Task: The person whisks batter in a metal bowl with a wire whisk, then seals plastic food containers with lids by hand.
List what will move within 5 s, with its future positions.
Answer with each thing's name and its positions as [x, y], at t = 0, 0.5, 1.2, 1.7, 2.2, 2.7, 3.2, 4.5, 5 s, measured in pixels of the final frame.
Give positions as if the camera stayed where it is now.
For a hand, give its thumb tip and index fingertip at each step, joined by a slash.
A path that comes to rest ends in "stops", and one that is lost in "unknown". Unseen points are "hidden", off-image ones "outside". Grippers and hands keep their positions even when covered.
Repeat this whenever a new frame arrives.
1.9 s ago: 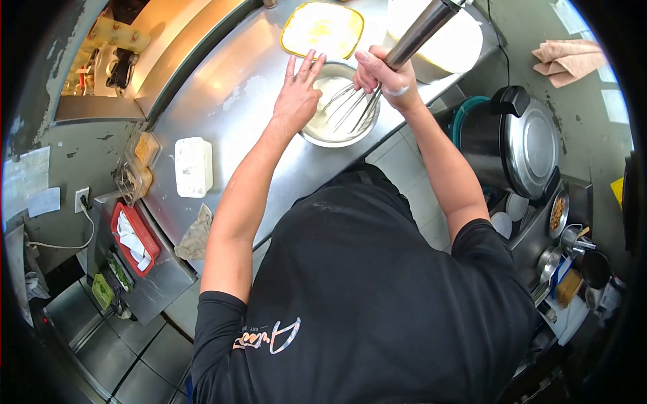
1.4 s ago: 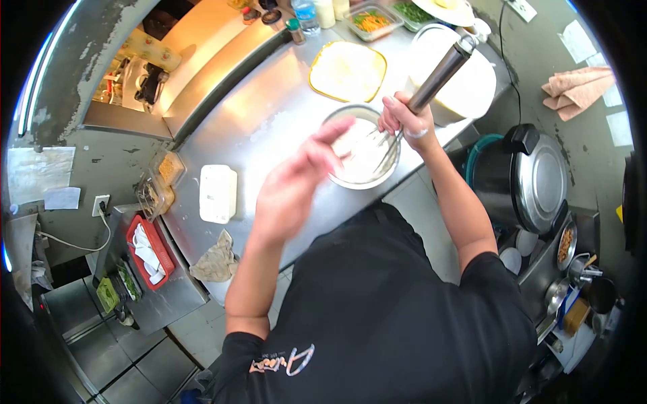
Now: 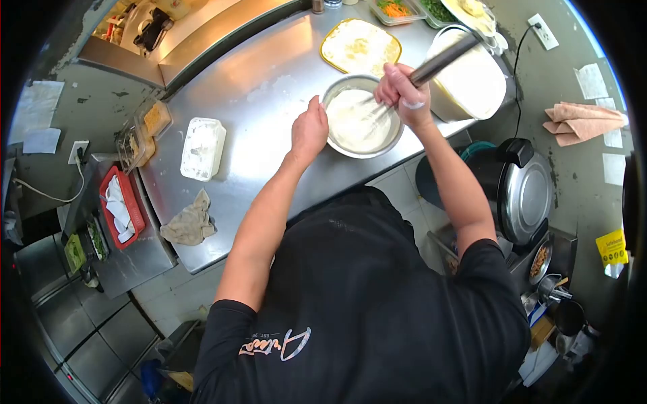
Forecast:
large wire whisk: [402, 88] [406, 87] [406, 82] [390, 84] stops
metal mixing bowl: [362, 117] [361, 115] [347, 113] stops
small rectangular plastic container: [204, 150] [204, 150] [204, 150] [204, 150] [208, 148] [244, 146] [241, 142] [240, 168] [242, 177]
clear rectangular plastic lid: [202, 148] [202, 148] [202, 148] [202, 148] [208, 145] [245, 142] [244, 136] [269, 77] [277, 76]
left hand: [324, 107]/[318, 99] [324, 104]/[318, 97] [307, 107]/[301, 100] [281, 125]/[269, 111] [185, 167]/[186, 163] [216, 165]/[215, 156] [239, 158]/[213, 150] [261, 185]/[215, 163] [221, 188]/[207, 173]
right hand: [389, 64]/[394, 86] [398, 62]/[400, 84] [405, 71]/[400, 73] [408, 78]/[406, 75] [264, 187]/[260, 176] [245, 187]/[246, 178] [240, 180]/[233, 167] [268, 51]/[274, 47] [405, 115]/[411, 115]

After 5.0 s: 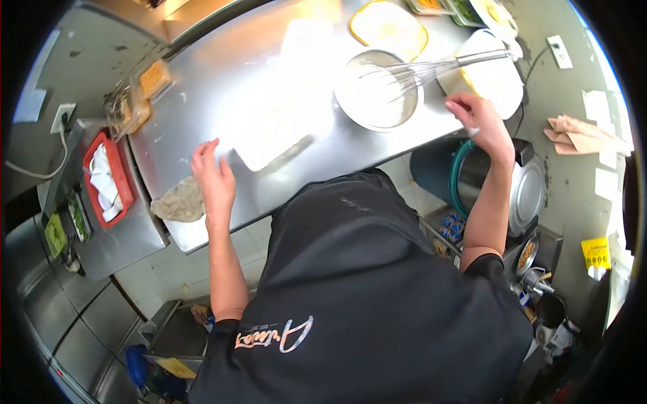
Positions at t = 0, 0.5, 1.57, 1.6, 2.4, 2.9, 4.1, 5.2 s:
large wire whisk: [435, 68] [443, 67] [341, 128] [341, 128] [346, 114] [345, 114] [345, 116] [347, 125]
metal mixing bowl: [378, 91] [377, 90] [250, 96] [248, 98] [239, 117] [242, 114] [245, 106] [246, 102]
left hand: [234, 157]/[219, 139] [351, 67]/[338, 76] [212, 87]/[200, 110] [211, 88]/[200, 111] [218, 107]/[202, 130] [226, 108]/[205, 132] [230, 113]/[209, 139] [223, 118]/[201, 147]
right hand: [449, 105]/[452, 105] [472, 69]/[478, 62] [373, 148]/[362, 138] [373, 149]/[361, 135] [389, 138]/[374, 108] [399, 135]/[381, 108] [391, 145]/[377, 116] [392, 154]/[376, 124]

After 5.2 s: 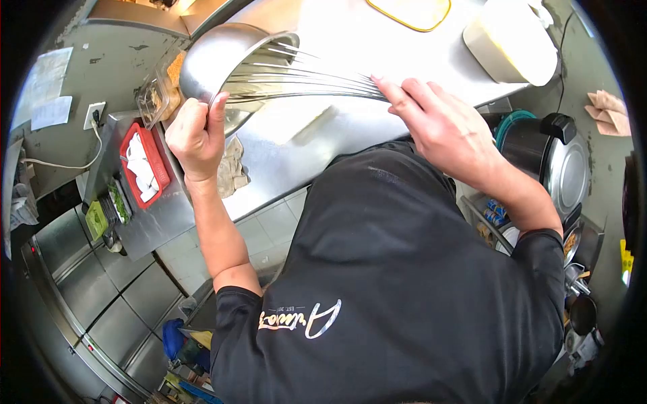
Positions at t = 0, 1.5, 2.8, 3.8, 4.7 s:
large wire whisk: [354, 88] [360, 91] [340, 112] stops
left hand: [225, 93]/[206, 121] [245, 105]/[224, 133] [223, 105]/[217, 135] [211, 86]/[205, 120] [222, 99]/[212, 132]
right hand: [403, 115]/[377, 81] [404, 110]/[383, 82] [378, 137]/[362, 107] [371, 134]/[356, 101] [389, 137]/[363, 104]

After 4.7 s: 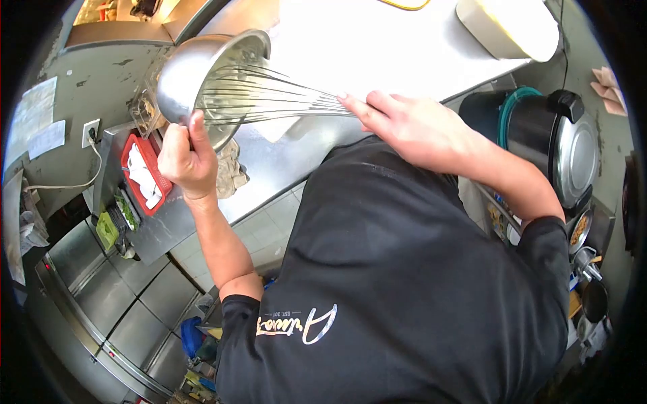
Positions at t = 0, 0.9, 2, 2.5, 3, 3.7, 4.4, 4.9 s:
large wire whisk: [323, 104] [349, 72] [362, 83] [361, 84] [367, 89] [374, 73] [357, 62] [365, 84]
metal mixing bowl: [212, 85] [221, 75] [246, 88] [246, 88] [245, 91] [253, 89] [235, 99] [204, 151]
left hand: [198, 110]/[193, 144] [226, 112]/[207, 141] [251, 130]/[235, 150] [254, 128]/[236, 145] [255, 134]/[240, 148] [280, 120]/[270, 140] [273, 127]/[263, 141] [228, 172]/[226, 175]
right hand: [377, 128]/[344, 95] [400, 90]/[366, 65] [406, 93]/[379, 71] [401, 94]/[373, 76] [402, 95]/[377, 77] [414, 72]/[386, 60] [410, 61]/[380, 49] [399, 136]/[373, 110]

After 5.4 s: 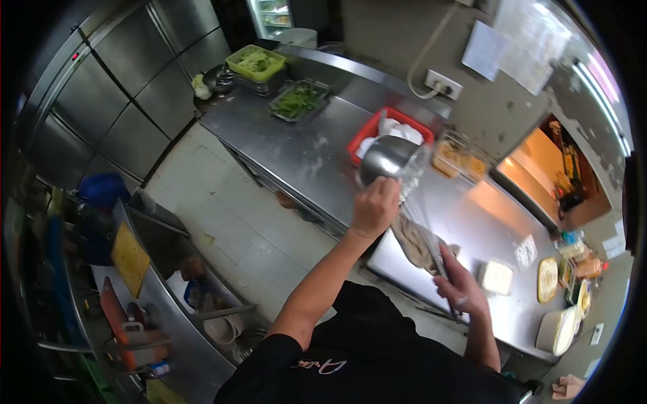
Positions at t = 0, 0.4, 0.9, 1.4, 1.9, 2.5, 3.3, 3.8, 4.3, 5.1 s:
large wire whisk: [430, 242] [300, 70] [323, 30] [324, 29] [326, 26] hidden hidden hidden hidden hidden
metal mixing bowl: [391, 166] [268, 42] [310, 10] [323, 31] [323, 31] hidden hidden hidden hidden hidden
clear rectangular plastic lid: [526, 251] [526, 251] [526, 251] [526, 251] [526, 251] [526, 251] [526, 251] [517, 259] [535, 269] [499, 277]
left hand: [398, 185]/[391, 192] [262, 33]/[259, 37] [316, 10]/[314, 9] [297, 11]/[301, 8] [296, 112]/[300, 115] [367, 255]/[371, 260] [528, 239]/[525, 238] [519, 243]/[516, 241] [533, 258]/[530, 258] [505, 257]/[501, 258]
right hand: [435, 283]/[440, 252] [295, 76]/[295, 67] [314, 37]/[320, 35] [323, 29]/[334, 23] [309, 268]/[311, 274] [294, 325]/[292, 324] [475, 358]/[472, 354] [526, 296]/[523, 293] [540, 287]/[536, 285] [510, 300]/[512, 294]

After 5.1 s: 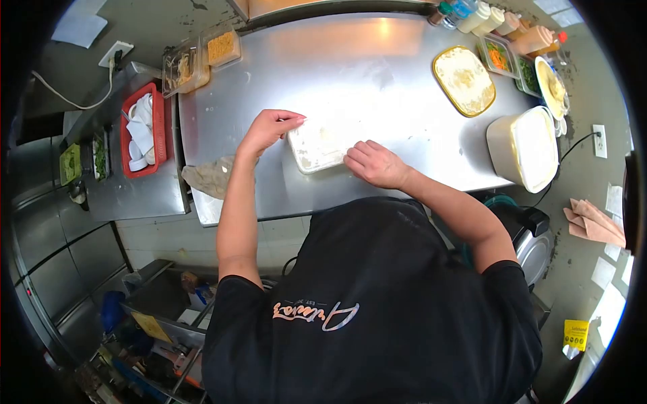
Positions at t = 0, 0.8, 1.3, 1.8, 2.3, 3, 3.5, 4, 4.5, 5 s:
clear rectangular plastic lid: [323, 143] [334, 141] [338, 133] [325, 138] stops
yellow square tub lid: [464, 81] [464, 81] [464, 81] [464, 81] [468, 86] [479, 81] [595, 175] [556, 162] [555, 161] [553, 156]
left hand: [301, 123]/[303, 123] [342, 136]/[340, 117] [366, 152]/[368, 131] [427, 76]/[425, 67] [441, 62]/[436, 59] [427, 70]/[421, 64] [541, 105]/[535, 103] [546, 128]/[540, 120] [545, 133]/[541, 128] [550, 127]/[539, 111]
right hand: [358, 168]/[353, 161] [358, 108]/[353, 108] [401, 255]/[366, 237] [501, 203]/[504, 176] [469, 130]/[472, 122] [507, 129]/[498, 122] [586, 227]/[590, 222] [541, 204]/[547, 194] [542, 194]/[546, 182] [547, 155]/[564, 140]

